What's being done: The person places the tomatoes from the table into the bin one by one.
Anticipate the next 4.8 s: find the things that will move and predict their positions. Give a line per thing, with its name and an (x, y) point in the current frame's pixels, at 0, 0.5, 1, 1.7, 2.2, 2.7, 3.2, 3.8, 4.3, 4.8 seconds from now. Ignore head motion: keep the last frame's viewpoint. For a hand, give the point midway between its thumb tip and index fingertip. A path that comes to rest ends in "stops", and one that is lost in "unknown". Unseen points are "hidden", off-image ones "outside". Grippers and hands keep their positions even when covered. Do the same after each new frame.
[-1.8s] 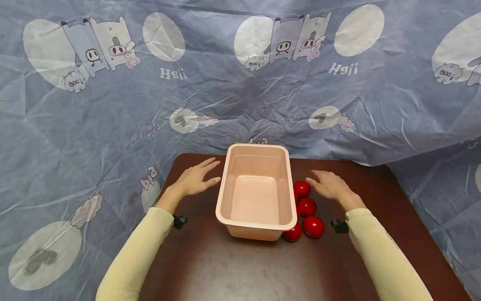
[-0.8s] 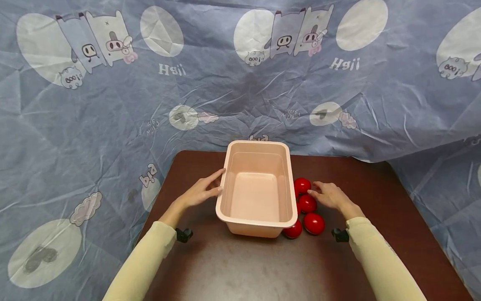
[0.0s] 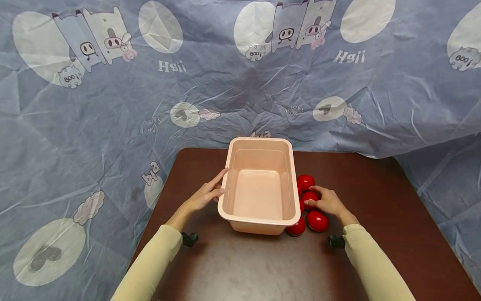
red tomato: (310, 201) (311, 201) (312, 200) (311, 194) (309, 187) (308, 181) (307, 175) (303, 165) (292, 163) (282, 163)
right hand: (313, 195) (315, 197) (317, 196) (318, 189) (316, 183) (316, 177) (316, 171) (311, 161) (300, 159) (290, 160)

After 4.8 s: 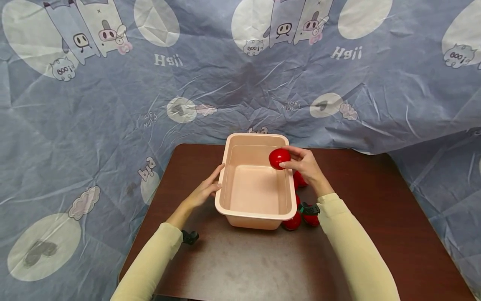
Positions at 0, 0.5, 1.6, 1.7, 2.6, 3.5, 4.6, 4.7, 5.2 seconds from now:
red tomato: (280, 159) (269, 164) (268, 177) stops
right hand: (287, 156) (275, 161) (278, 162) (279, 163) (308, 161) (314, 164) (312, 173) (312, 173) (309, 177)

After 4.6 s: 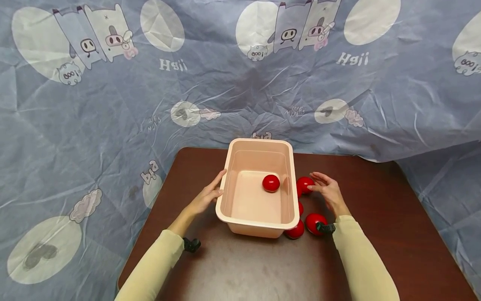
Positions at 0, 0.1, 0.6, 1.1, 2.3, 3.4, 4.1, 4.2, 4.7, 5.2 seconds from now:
red tomato: (305, 186) (305, 186) (305, 185) (304, 185) (311, 178) (307, 167) (296, 163) (293, 164) (285, 165) (275, 169)
right hand: (316, 179) (316, 180) (313, 183) (311, 183) (322, 175) (319, 163) (308, 160) (306, 160) (296, 162) (287, 166)

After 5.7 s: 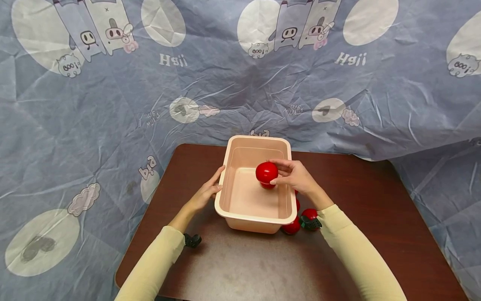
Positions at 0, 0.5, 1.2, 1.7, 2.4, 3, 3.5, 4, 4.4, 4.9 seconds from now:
red tomato: (267, 173) (263, 179) (271, 204) stops
red tomato: (297, 186) (297, 186) (297, 186) (297, 186) (297, 186) (297, 186) (296, 185) (297, 184) (298, 183) (301, 175)
right hand: (275, 171) (269, 178) (271, 179) (280, 169) (305, 164) (298, 178) (298, 182) (298, 184) (298, 182) (305, 172)

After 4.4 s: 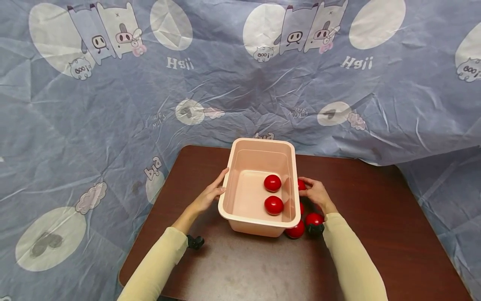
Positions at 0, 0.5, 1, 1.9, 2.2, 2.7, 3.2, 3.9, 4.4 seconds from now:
red tomato: (301, 186) (304, 178) (310, 170) (302, 161) (298, 162) (289, 165) (270, 193) stops
right hand: (303, 185) (309, 175) (317, 167) (311, 159) (306, 159) (296, 162) (295, 162) (306, 164) (307, 175)

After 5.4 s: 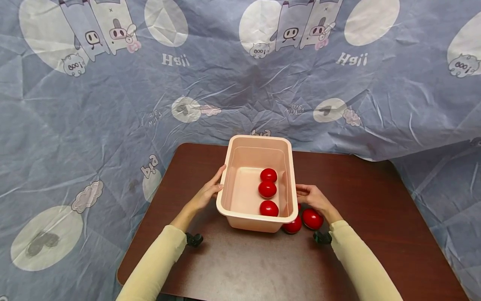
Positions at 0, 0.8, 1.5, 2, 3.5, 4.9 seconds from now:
red tomato: (299, 206) (300, 202) (302, 196) (305, 185) (289, 166) (251, 201)
right hand: (298, 192) (296, 200) (304, 192) (311, 180) (297, 161) (293, 166)

